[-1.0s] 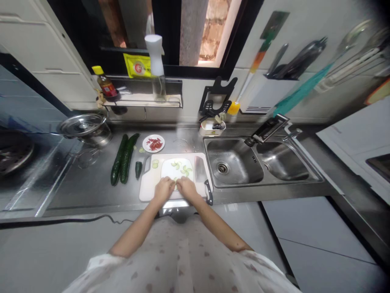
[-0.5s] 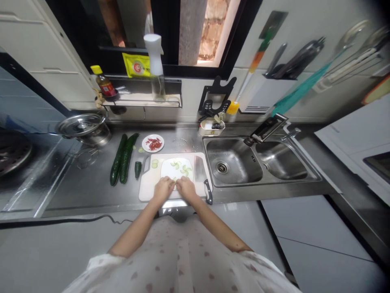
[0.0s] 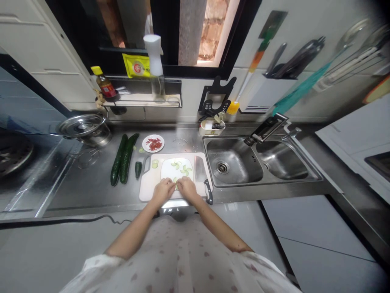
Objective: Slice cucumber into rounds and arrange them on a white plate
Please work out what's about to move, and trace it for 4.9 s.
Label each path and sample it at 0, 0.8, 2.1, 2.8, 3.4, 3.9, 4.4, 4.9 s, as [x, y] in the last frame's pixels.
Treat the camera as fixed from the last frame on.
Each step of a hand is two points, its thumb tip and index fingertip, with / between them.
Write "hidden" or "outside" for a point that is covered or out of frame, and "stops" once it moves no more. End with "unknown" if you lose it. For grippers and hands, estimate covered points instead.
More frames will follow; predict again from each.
left hand: [175, 186]/[177, 185] [176, 188]/[176, 186] [175, 189]/[176, 187] [175, 189]/[176, 187] [173, 190]/[175, 185] [174, 189]/[176, 184] [153, 169]/[152, 166] [155, 165]/[152, 166]

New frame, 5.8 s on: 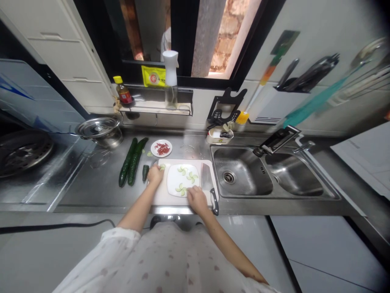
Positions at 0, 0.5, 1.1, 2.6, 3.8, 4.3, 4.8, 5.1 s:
pale green cucumber slice: [162, 169] [163, 172] [174, 174] [175, 168] [174, 173] [174, 175] stops
left hand: [163, 169]/[160, 168] [161, 171]/[161, 169] [174, 172]/[173, 168] [177, 172]/[174, 164] [174, 171]/[172, 170] [172, 174]/[172, 172] stops
right hand: [189, 192]/[187, 191] [190, 191]/[187, 190] [181, 174]/[178, 170] [179, 173]/[177, 175] [177, 176]/[177, 178] [178, 177]/[177, 179] [177, 177]/[177, 178] [176, 180]/[175, 180]

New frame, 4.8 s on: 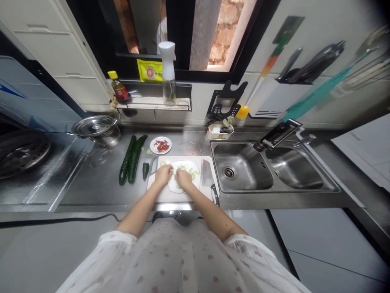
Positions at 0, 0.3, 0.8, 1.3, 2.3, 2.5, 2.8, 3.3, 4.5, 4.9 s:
pale green cucumber slice: [163, 163] [163, 163] [163, 163] [163, 163] [163, 163] [163, 163] [164, 163] [164, 163] [182, 172] [182, 177]
left hand: [171, 171]/[173, 169] [172, 172]/[172, 170] [173, 172]/[173, 170] [173, 173]/[173, 170] [174, 173]/[174, 171] [174, 173]/[174, 171] [165, 165]/[165, 161] [162, 165]/[161, 163] [182, 173]/[181, 172] [178, 172]/[182, 179]
right hand: [177, 174]/[177, 175] [177, 177]/[176, 177] [176, 177]/[175, 177] [176, 178]/[175, 178] [177, 177]/[176, 177] [179, 177]/[177, 177] [195, 178]/[191, 178] [194, 179]/[191, 179] [184, 173]/[182, 174] [185, 175]/[184, 179]

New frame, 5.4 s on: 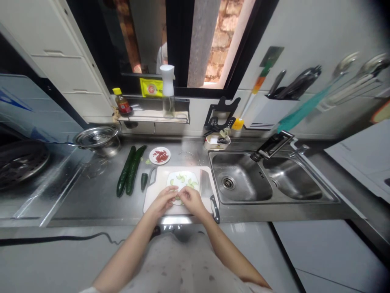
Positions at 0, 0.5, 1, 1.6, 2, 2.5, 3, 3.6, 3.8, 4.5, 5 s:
pale green cucumber slice: [178, 195] [177, 193] [177, 196] [172, 182] stops
left hand: [178, 192]/[178, 188] [178, 195]/[177, 188] [176, 198]/[174, 195] [170, 185]/[169, 184] [169, 184]/[169, 185] [169, 184]/[170, 183] [168, 190]/[172, 187] [169, 189]/[172, 187] [169, 189]/[172, 188] [164, 186]/[167, 183] [167, 191]/[172, 187]
right hand: [180, 193]/[180, 196] [180, 194]/[179, 194] [181, 196]/[178, 196] [177, 182]/[175, 183] [176, 181]/[175, 183] [176, 182]/[175, 184] [176, 182]/[175, 183] [179, 182]/[177, 182] [180, 182]/[178, 183] [176, 185]/[176, 186] [176, 187]/[174, 189]

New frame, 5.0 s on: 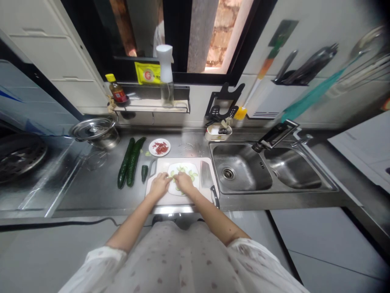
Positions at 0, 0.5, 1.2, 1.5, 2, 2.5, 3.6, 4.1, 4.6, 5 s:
small red chili piece: hidden hidden hidden hidden hidden hidden hidden hidden [158, 149] [166, 152]
left hand: [168, 182]/[173, 179] [168, 182]/[174, 177] [170, 180]/[174, 178] [169, 180]/[174, 178] [170, 177]/[174, 177] [169, 175]/[173, 175] [161, 151]/[158, 152] unknown
right hand: [177, 179]/[175, 180] [179, 178]/[176, 178] [178, 182]/[177, 183] [179, 182]/[178, 182] [182, 181]/[181, 182] [183, 183]/[180, 182] [189, 182]/[185, 183] [189, 182]/[186, 182] [189, 181]/[186, 182] [188, 172]/[184, 173]

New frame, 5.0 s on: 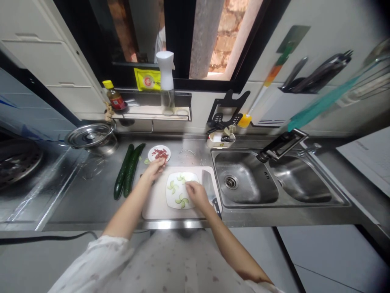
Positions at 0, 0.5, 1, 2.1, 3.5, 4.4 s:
small red chili piece: [165, 162] [178, 171] [180, 175] [182, 178] stops
left hand: [167, 159]/[166, 160] [179, 171]/[177, 174] [180, 174]/[179, 176] [179, 175]/[180, 177] [179, 175]/[179, 176] [154, 159]/[153, 160]
right hand: [188, 185]/[184, 185] [181, 171]/[179, 170] [181, 174]/[181, 176] [185, 177]/[185, 178] [185, 176]/[185, 177] [192, 188]/[190, 192]

